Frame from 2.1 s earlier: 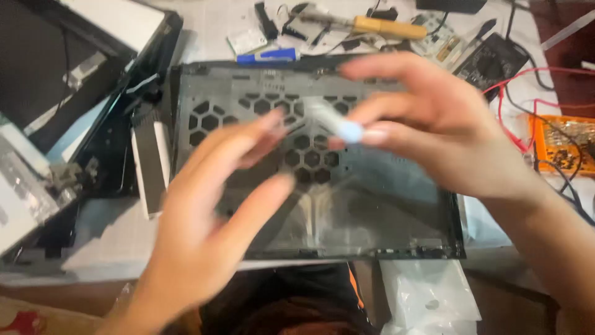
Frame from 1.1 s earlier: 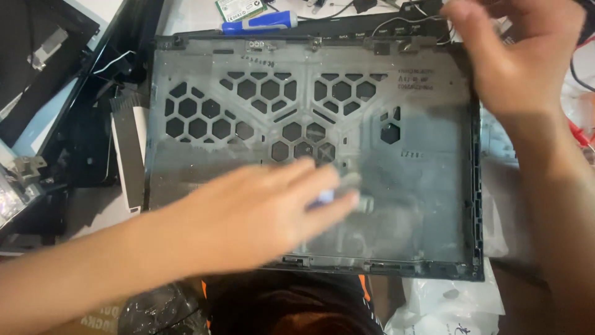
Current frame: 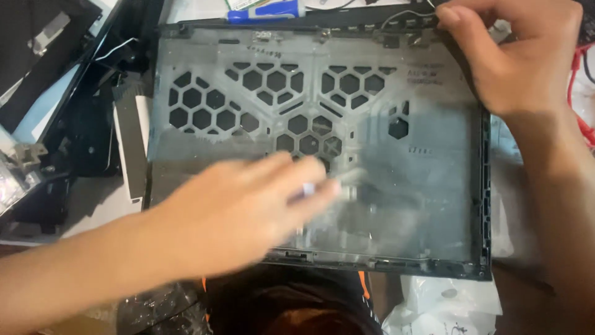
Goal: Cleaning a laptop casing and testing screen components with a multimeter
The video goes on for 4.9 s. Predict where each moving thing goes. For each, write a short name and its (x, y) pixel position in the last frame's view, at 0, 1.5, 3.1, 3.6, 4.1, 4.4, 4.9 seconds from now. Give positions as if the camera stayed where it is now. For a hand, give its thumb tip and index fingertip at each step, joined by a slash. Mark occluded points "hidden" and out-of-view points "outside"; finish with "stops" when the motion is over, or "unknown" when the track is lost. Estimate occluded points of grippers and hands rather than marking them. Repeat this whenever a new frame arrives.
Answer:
small blue and white cleaning brush: (316, 191) (311, 205) (346, 225) (352, 210) (386, 177) (388, 192) (377, 212)
left hand: (296, 203)/(328, 184) (302, 221)/(327, 203) (296, 238)/(363, 231) (309, 196)/(368, 217) (351, 192)/(404, 176) (344, 214)/(406, 195) (326, 246)/(401, 216)
right hand: (450, 1)/(450, 27) (448, 4)/(445, 16) unknown

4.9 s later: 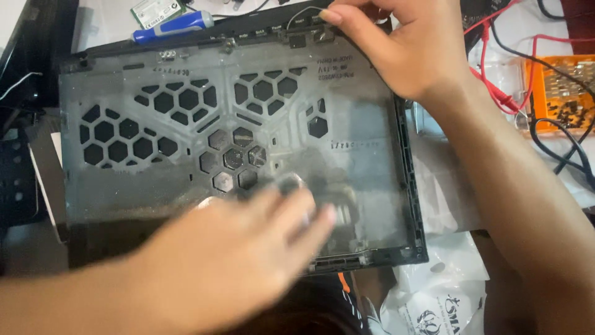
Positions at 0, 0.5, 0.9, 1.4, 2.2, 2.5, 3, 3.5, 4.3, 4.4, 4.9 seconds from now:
small blue and white cleaning brush: (311, 216) (305, 169) (321, 189) (312, 70) (327, 178) (342, 180) (327, 50) (349, 81) (365, 37) hidden hidden
left hand: (266, 259)/(333, 216) (262, 200)/(326, 165) (272, 192)/(328, 167) (283, 98)/(335, 64) (256, 184)/(337, 160) (304, 174)/(342, 156) (308, 85)/(354, 48) (308, 101)/(370, 60) (313, 65)/(341, 45) (328, 69)/(345, 52) (323, 50)/(361, 53)
right hand: (330, 8)/(335, 16) (330, 9)/(336, 13) outside/(362, 3) outside outside outside outside outside outside outside outside

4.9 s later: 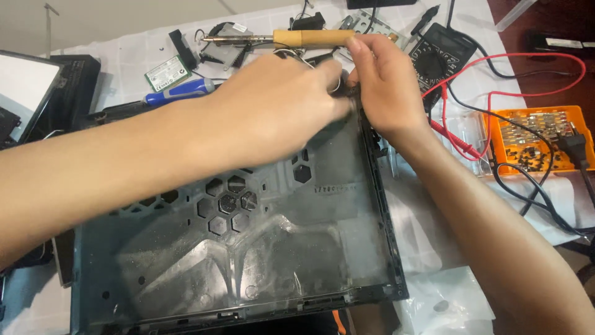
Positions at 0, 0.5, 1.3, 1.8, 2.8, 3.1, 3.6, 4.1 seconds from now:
small blue and white cleaning brush: hidden hidden (339, 197) (350, 234) (327, 232) (329, 243) (321, 234) (294, 137)
left hand: (306, 112)/(339, 113) (295, 110)/(343, 108) (314, 223)/(355, 197) (332, 262)/(366, 240) (291, 255)/(344, 228) (308, 267)/(345, 236) (304, 264)/(340, 243) (295, 138)/(296, 118)
right hand: (354, 43)/(344, 48) (354, 43)/(344, 49) (352, 47)/(345, 53) (350, 48)/(343, 55) (344, 53)/(343, 52) (342, 53)/(340, 51) stops

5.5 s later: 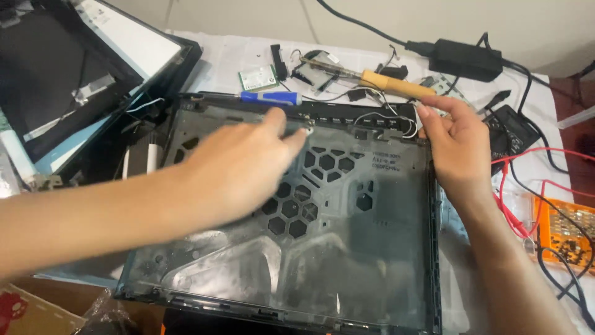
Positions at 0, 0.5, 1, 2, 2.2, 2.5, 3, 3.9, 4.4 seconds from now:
small blue and white cleaning brush: (302, 132) (322, 151) (332, 136) (273, 122) (291, 145) (293, 124) (299, 166) (301, 177) (296, 202)
left hand: (251, 161)/(300, 129) (274, 175)/(317, 145) (299, 161)/(335, 134) (251, 145)/(268, 119) (272, 160)/(299, 131) (243, 155)/(294, 126) (245, 174)/(301, 161) (293, 188)/(284, 187) (282, 206)/(298, 197)

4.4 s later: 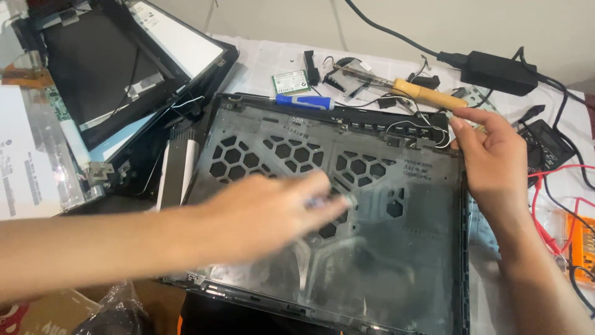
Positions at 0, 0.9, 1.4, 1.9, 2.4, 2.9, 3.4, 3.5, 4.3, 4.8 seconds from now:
small blue and white cleaning brush: (327, 200) (265, 167) (271, 181) (253, 135) (304, 155) (297, 142) (277, 115) (282, 113) (230, 118) (247, 140)
left hand: (315, 202)/(328, 196) (245, 191)/(268, 165) (266, 185)/(260, 182) (262, 149)/(254, 158) (288, 167)/(293, 148) (250, 163)/(300, 140) (234, 145)/(277, 114) (231, 145)/(279, 113) (202, 146)/(228, 119) (225, 155)/(239, 139)

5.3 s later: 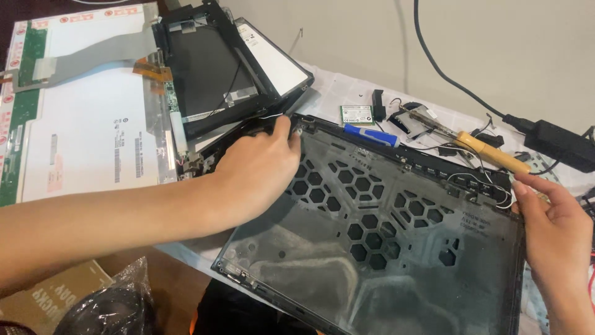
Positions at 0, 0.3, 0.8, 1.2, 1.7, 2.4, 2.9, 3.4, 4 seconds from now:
small blue and white cleaning brush: (297, 133) (288, 146) (273, 171) (251, 241) (250, 263) (295, 221) (280, 240) (268, 252) (338, 215)
left hand: (255, 161)/(286, 134) (248, 166)/(260, 164) (226, 195)/(241, 189) (168, 270)/(249, 245) (170, 275)/(254, 272) (278, 239)/(277, 238) (236, 243)/(273, 252) (215, 237)/(272, 257) (298, 217)/(339, 229)

